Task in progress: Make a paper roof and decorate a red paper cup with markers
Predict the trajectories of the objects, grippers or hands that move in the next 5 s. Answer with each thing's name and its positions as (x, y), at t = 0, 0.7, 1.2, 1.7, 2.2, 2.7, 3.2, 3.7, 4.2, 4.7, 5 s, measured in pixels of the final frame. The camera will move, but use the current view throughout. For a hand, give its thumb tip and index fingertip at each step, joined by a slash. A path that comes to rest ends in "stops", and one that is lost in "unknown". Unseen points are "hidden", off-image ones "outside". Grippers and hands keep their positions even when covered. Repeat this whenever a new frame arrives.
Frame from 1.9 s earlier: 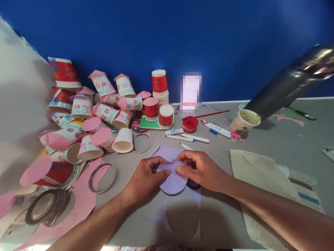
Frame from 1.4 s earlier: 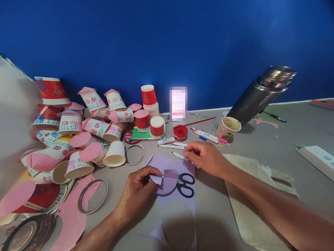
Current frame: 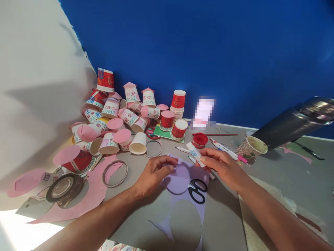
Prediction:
purple paper circle (cone roof): (177, 178) (176, 185) (179, 182) (180, 174) (175, 176) (169, 186) (172, 198) (179, 181) (175, 178) (178, 179) (175, 177)
white and blue glue tube: (196, 154) (177, 167) (192, 156) (195, 155) (186, 170) (193, 165) (183, 169) (199, 157) (185, 173) (187, 163) (181, 166)
left hand: (175, 167)/(177, 166) (178, 167)/(178, 169) (179, 169)/(178, 165) (175, 173)/(170, 173) (176, 171)/(172, 158) (175, 179)/(175, 179) (170, 193)/(177, 195) (176, 173)/(180, 172) (176, 187)/(177, 185) (172, 188)/(178, 183) (172, 189)/(177, 184)
right hand: (199, 158)/(197, 162) (183, 172)/(184, 186) (193, 157)/(191, 152) (195, 158)/(192, 154) (187, 172)/(183, 166) (193, 165)/(190, 165) (188, 167)/(184, 165) (197, 155)/(198, 155) (182, 174)/(182, 171) (183, 166)/(183, 164) (178, 168)/(179, 168)

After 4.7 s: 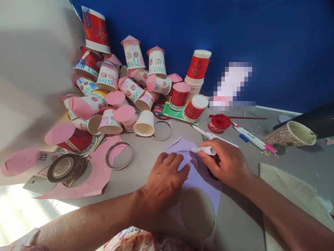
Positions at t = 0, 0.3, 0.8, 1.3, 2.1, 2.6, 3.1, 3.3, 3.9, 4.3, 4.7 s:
purple paper circle (cone roof): (188, 165) (185, 163) (188, 164) (184, 163) (187, 163) (187, 162) (187, 165) (188, 164) (197, 159) (210, 168) (211, 168)
white and blue glue tube: (204, 150) (194, 152) (203, 153) (197, 162) (202, 160) (197, 151) (211, 176) (221, 157) hidden hidden hidden
left hand: (182, 174)/(187, 169) (180, 175)/(187, 170) (182, 175)/(189, 168) (180, 173)/(186, 172) (181, 177)/(194, 167) (180, 177)/(194, 168) (180, 166)/(185, 149) (177, 162)/(185, 148) (191, 159)/(185, 158) (206, 166)/(198, 149) (211, 165)/(200, 153)
right hand: (197, 152)/(197, 150) (191, 155)/(191, 153) (197, 156)/(198, 154) (193, 161)/(194, 159) (197, 158)/(198, 157) (193, 153)/(194, 151) (209, 175)/(207, 171) (219, 162)/(214, 152) (219, 163)/(208, 168) (219, 166)/(226, 180) (217, 169)/(227, 178)

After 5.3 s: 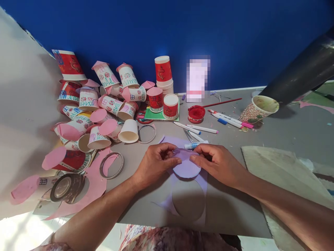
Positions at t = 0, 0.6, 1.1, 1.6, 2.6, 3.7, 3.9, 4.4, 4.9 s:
purple paper circle (cone roof): (186, 164) (186, 165) (184, 168) (184, 164) (185, 167) (186, 172) (186, 172) (185, 171) (183, 172)
left hand: (183, 161)/(179, 154) (183, 161)/(177, 159) (181, 157)/(175, 160) (183, 158)/(177, 155) (185, 162)/(178, 156) (186, 162)/(182, 165) (184, 161)/(182, 166) (183, 160)/(183, 165) (184, 164)/(185, 168)
right hand: (191, 156)/(196, 163) (191, 159)/(198, 167) (189, 164)/(196, 171) (189, 159)/(198, 167) (190, 157)/(191, 163) (190, 160)/(191, 166) (190, 160)/(191, 166) (189, 161)/(191, 168) (189, 163)/(193, 171)

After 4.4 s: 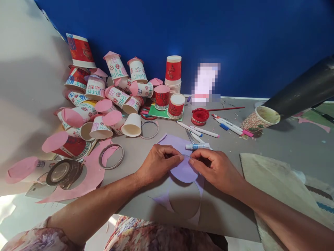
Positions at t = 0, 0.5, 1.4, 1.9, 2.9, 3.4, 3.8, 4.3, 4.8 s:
purple paper circle (cone roof): (185, 169) (182, 170) (184, 162) (188, 159) (187, 155) (184, 155) (181, 156) (177, 149) (183, 151)
white and blue glue tube: (197, 146) (197, 146) (197, 146) (197, 146) (197, 146) (197, 146) (198, 146) (203, 139) (193, 152)
left hand: (184, 157)/(183, 163) (184, 162)/(185, 166) (185, 156)/(188, 154) (185, 164)/(190, 155) (180, 158)/(186, 152) (180, 157)/(186, 147) (178, 146)/(189, 150) (167, 133)/(185, 141) (178, 149)/(186, 138)
right hand: (190, 160)/(190, 166) (189, 162)/(192, 170) (192, 155)/(192, 159) (197, 156)/(192, 159) (198, 157)/(196, 158) (192, 158)/(196, 166) (202, 147)/(200, 145) (203, 144)/(203, 141) (195, 154)/(195, 154)

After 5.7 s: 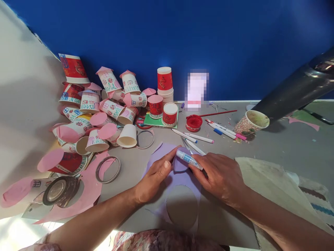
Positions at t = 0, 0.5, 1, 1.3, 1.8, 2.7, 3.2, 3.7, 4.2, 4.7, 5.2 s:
purple paper circle (cone roof): (180, 161) (183, 157) (182, 159) (184, 155) (181, 158) (180, 160) (180, 161) (181, 159) (179, 162) (181, 169) (172, 168)
white and blue glue tube: (189, 160) (192, 157) (190, 159) (193, 157) (190, 159) (188, 159) (186, 161) (189, 158) (187, 159) (189, 162) (194, 151)
left hand: (169, 161)/(180, 148) (177, 176)/(179, 148) (174, 169)/(178, 149) (179, 178)/(181, 149) (172, 171)/(180, 150) unknown
right hand: (192, 162)/(192, 160) (193, 161)/(194, 160) (192, 162)/(193, 161) (194, 160)/(194, 159) (192, 162)/(193, 159) (191, 163)/(193, 159) (189, 165)/(190, 159) (192, 162)/(193, 157) (190, 164)/(191, 158) (191, 163)/(192, 166) (198, 153)/(203, 165)

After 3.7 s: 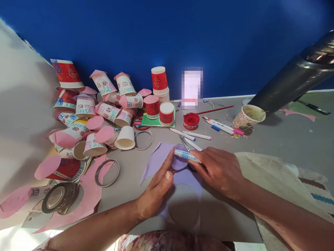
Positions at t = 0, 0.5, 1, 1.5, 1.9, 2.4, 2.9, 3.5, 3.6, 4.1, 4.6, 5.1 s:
purple paper circle (cone roof): (179, 158) (178, 161) (180, 169) (170, 168) (163, 157) (160, 154) (155, 149) (137, 140) (140, 141) (155, 151) (159, 154) (159, 154)
white and blue glue tube: (187, 156) (185, 158) (187, 161) (191, 149) (199, 143) (197, 144) hidden hidden hidden (201, 145) (176, 122) (158, 116)
short red paper cup with white base: (167, 114) (167, 114) (167, 114) (167, 114) (167, 114) (167, 114) (164, 115) (162, 136) (163, 134) (162, 130) (165, 134) (165, 135)
left hand: (167, 170)/(175, 150) (162, 156)/(178, 148) (178, 166)/(179, 156) (173, 161)/(176, 156) (164, 152)/(170, 152) (153, 144)/(165, 146) (143, 139)/(157, 141) (123, 132)/(138, 130) (125, 132)/(139, 131) (155, 145)/(159, 141) (172, 140)/(168, 128) (170, 141)/(167, 132)
right hand: (190, 160)/(191, 155) (188, 163)/(189, 157) (189, 162)/(191, 164) (196, 151)/(201, 163) (202, 146)/(202, 147) (201, 146)/(203, 146) (161, 118)/(166, 107) (163, 140)/(165, 129) (169, 140)/(172, 122) (204, 149)/(207, 150) (176, 123)/(173, 122) (157, 114)/(161, 117)

